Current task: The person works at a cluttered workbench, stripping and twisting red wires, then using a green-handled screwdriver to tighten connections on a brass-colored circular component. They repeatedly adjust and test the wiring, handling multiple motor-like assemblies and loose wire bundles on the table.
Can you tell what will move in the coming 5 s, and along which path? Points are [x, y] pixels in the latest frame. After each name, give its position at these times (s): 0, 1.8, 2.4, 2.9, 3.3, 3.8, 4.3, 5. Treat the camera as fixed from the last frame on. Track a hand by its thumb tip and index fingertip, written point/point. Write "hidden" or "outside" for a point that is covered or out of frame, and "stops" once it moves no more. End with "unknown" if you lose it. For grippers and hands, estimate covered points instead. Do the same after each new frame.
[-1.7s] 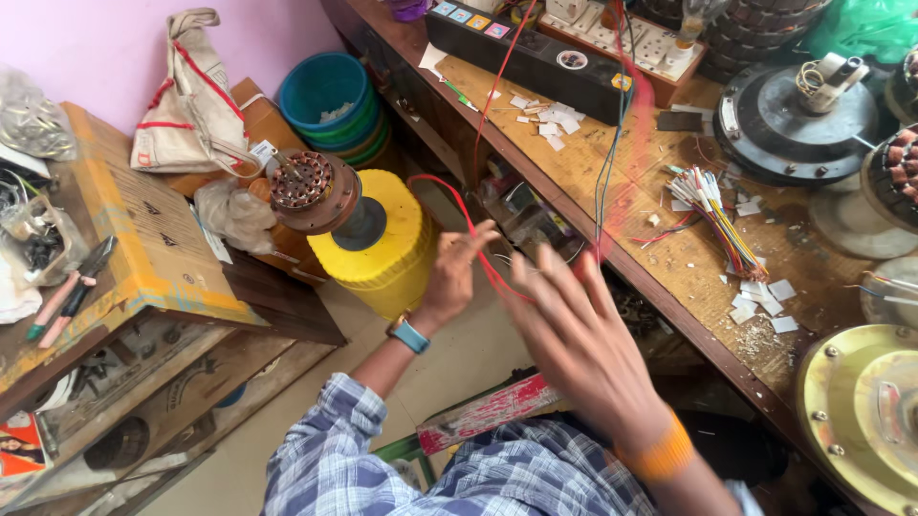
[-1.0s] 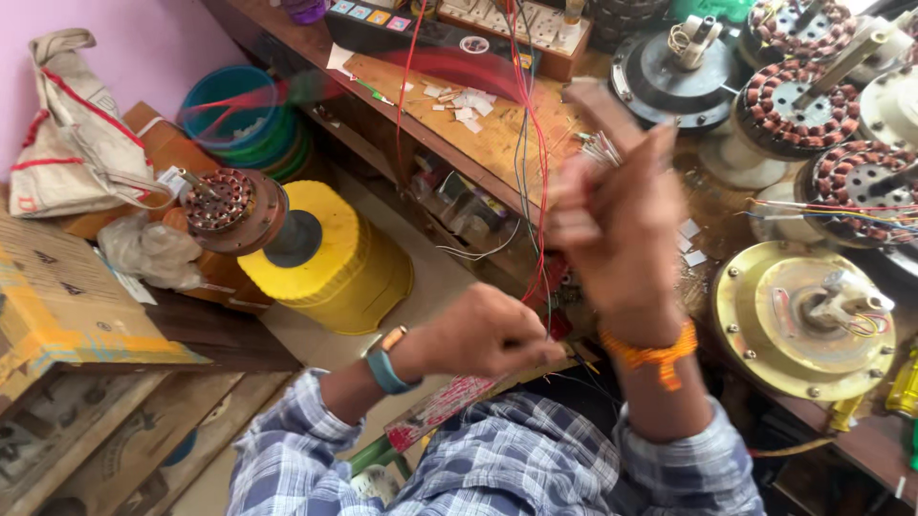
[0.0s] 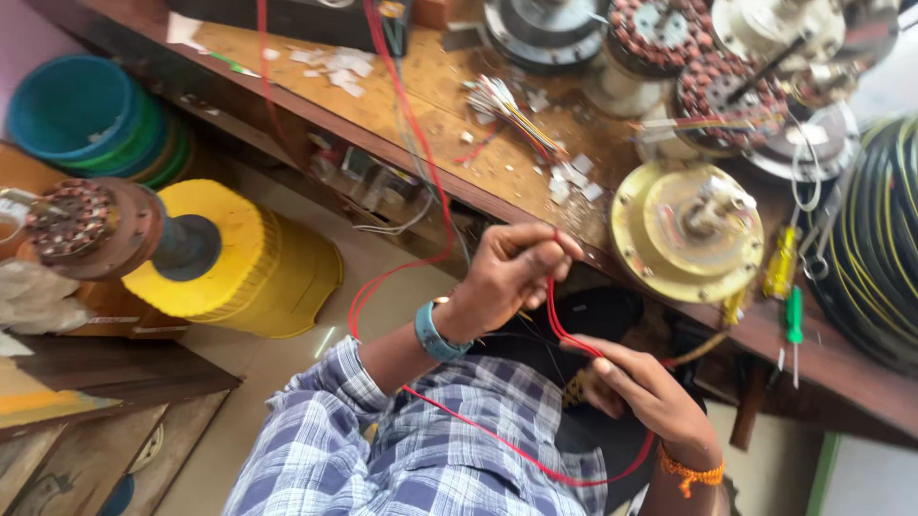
red test lead wires: [562, 334] hidden [614, 358] [600, 332] [594, 348] [606, 344] [601, 338] [577, 329]
left hand: [554, 245]/[575, 246] [489, 105]/[495, 97] [639, 320]/[647, 328] [627, 240]/[629, 248] [654, 249]/[648, 258] [650, 235]/[642, 248] stops

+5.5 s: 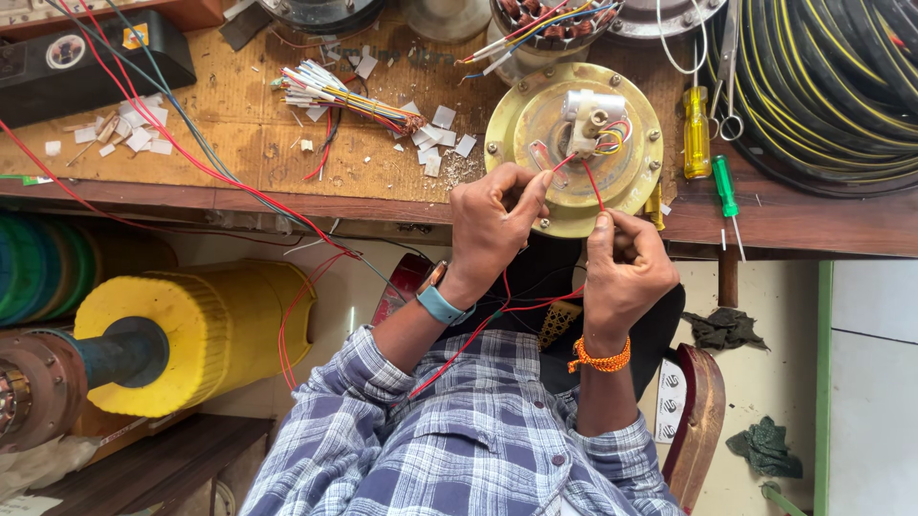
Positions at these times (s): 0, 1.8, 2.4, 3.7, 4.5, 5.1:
red test lead wires: [508, 307] [447, 374] [475, 365] [517, 334] stops
green-handled screwdriver: [727, 198] [727, 198] [727, 198] [856, 275] [663, 226] [648, 208]
white cylindrical capacitor with leads: [595, 105] [595, 105] [595, 105] hidden [570, 99] [569, 102]
left hand: [547, 174]/[543, 187] [479, 157]/[448, 114] outside [577, 167]/[640, 103] [591, 156]/[584, 73] [589, 160]/[574, 51]
right hand: [602, 214]/[610, 213] [646, 258]/[640, 267] [648, 288]/[641, 294] [818, 266]/[901, 240] [623, 215]/[638, 196] [622, 202]/[618, 189]

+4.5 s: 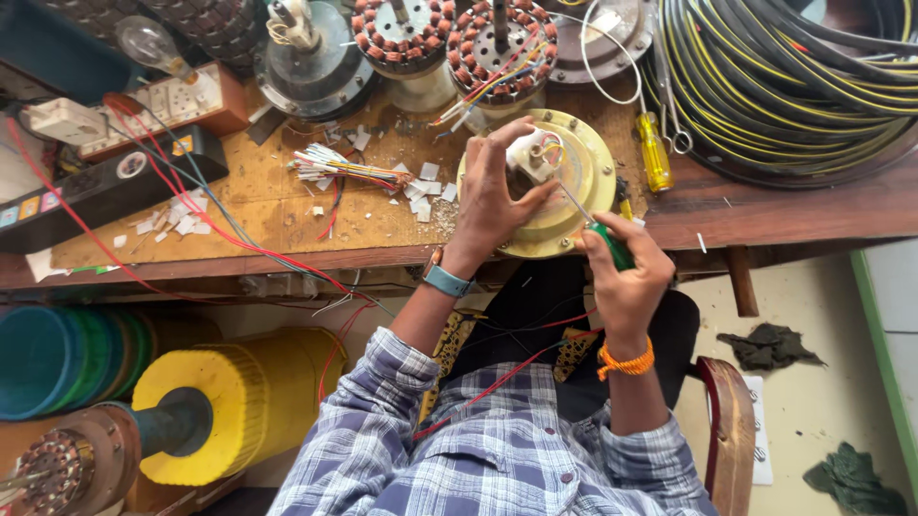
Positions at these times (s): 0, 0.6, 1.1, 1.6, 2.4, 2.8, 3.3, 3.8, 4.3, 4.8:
green-handled screwdriver: [600, 232] [588, 220] [593, 221] [594, 213] [607, 207] [588, 205] [618, 192] [614, 162] [628, 129] [612, 233]
white cylindrical capacitor with leads: [525, 145] [522, 147] [527, 145] [534, 148] [533, 147] [527, 149] [539, 143] [545, 146] [545, 157] [529, 153]
left hand: [557, 188]/[528, 123] [554, 192]/[513, 108] [559, 196]/[523, 111] [555, 195]/[522, 110] [556, 191]/[519, 109] [559, 196]/[517, 111] [546, 204]/[535, 102] [542, 204]/[537, 105] [543, 215]/[542, 116] [552, 213]/[502, 104]
right hand: [593, 234]/[603, 216] [591, 223]/[588, 213] [596, 221]/[590, 210] [581, 226]/[608, 209] [584, 221]/[608, 204] [581, 218]/[609, 194] [586, 183]/[589, 176] [568, 161]/[566, 172] [608, 134]/[596, 140] [625, 247]/[634, 221]

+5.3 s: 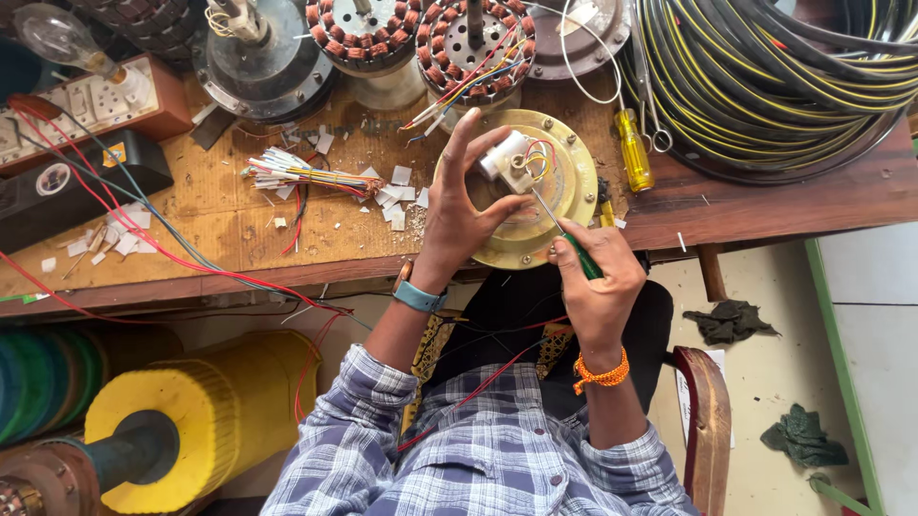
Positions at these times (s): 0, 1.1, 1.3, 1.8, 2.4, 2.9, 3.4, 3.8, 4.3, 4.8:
green-handled screwdriver: [569, 239] [572, 226] [573, 228] [566, 224] [561, 206] [653, 179] [567, 241] [559, 235] [560, 222] [577, 230]
left hand: [534, 205]/[468, 110] [532, 202]/[476, 118] [532, 201]/[479, 117] [531, 197]/[476, 113] [525, 206]/[483, 100] [523, 209]/[487, 105] [520, 201]/[489, 107] [517, 196]/[470, 108] stops
right hand: [560, 239]/[566, 219] [559, 228]/[583, 203] [562, 229]/[577, 197] [560, 232]/[571, 222] [543, 204]/[541, 175] [652, 165]/[629, 170] [564, 246]/[571, 229] [558, 238]/[558, 221] [567, 222]/[559, 212] [567, 220]/[565, 210]

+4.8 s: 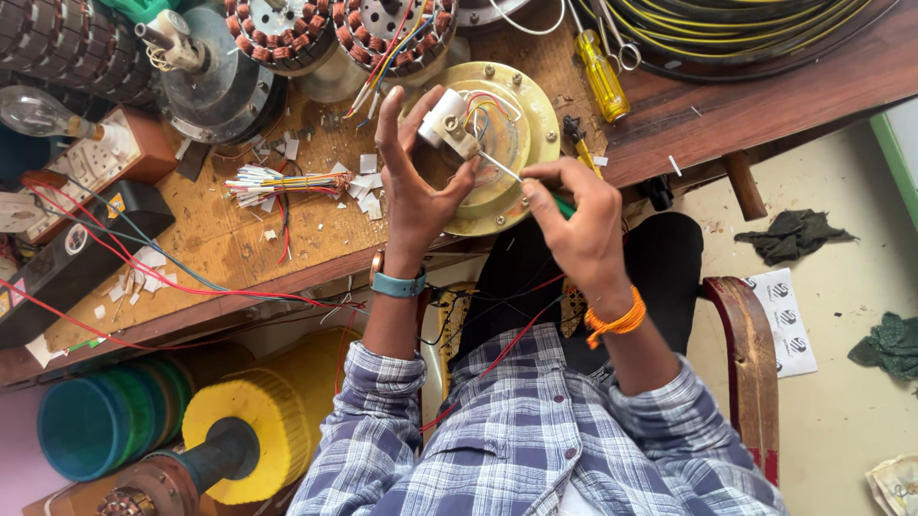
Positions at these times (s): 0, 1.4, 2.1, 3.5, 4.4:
green-handled screwdriver: [542, 193] [533, 180] [542, 157] [655, 142] [654, 199]
white cylindrical capacitor with leads: [442, 116] [469, 115] [471, 120] hidden hidden
brass-colored round fan motor: [478, 149] [484, 161] [480, 168] [446, 189] [472, 155]
left hand: [478, 164]/[392, 94] [487, 174]/[430, 76] [483, 184]/[432, 89] [460, 144]/[446, 133] [488, 159]/[474, 142]
right hand: [527, 186]/[526, 175] [513, 170]/[497, 141] [503, 154]/[510, 147] [620, 138]/[607, 150] [607, 187]/[604, 200]

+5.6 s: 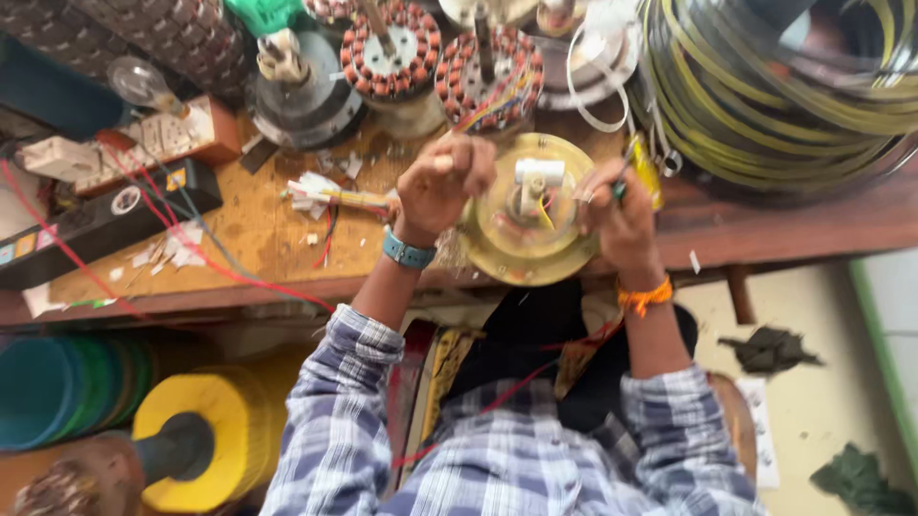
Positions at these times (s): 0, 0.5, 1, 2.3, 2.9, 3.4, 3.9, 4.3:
green-handled screwdriver: [615, 191] [616, 202] [632, 175] [694, 241] [693, 260] [701, 292] [710, 309] [596, 270]
white cylindrical capacitor with leads: [539, 171] [542, 164] [544, 176] [500, 184] [413, 229] [275, 229] [255, 249] [257, 278]
left hand: [461, 173]/[468, 192] [563, 208]/[569, 165] [568, 227]/[557, 214] [514, 208]/[534, 162] [433, 233]/[415, 189] [298, 230]/[239, 194] [274, 235]/[218, 212] [518, 232]/[501, 195]
right hand: [599, 196]/[588, 198] [587, 198]/[590, 176] [608, 162]/[600, 169] [669, 247]/[691, 202] [700, 255]/[693, 244] [709, 296]/[703, 288] [723, 313]/[718, 297] [591, 277]/[601, 257]

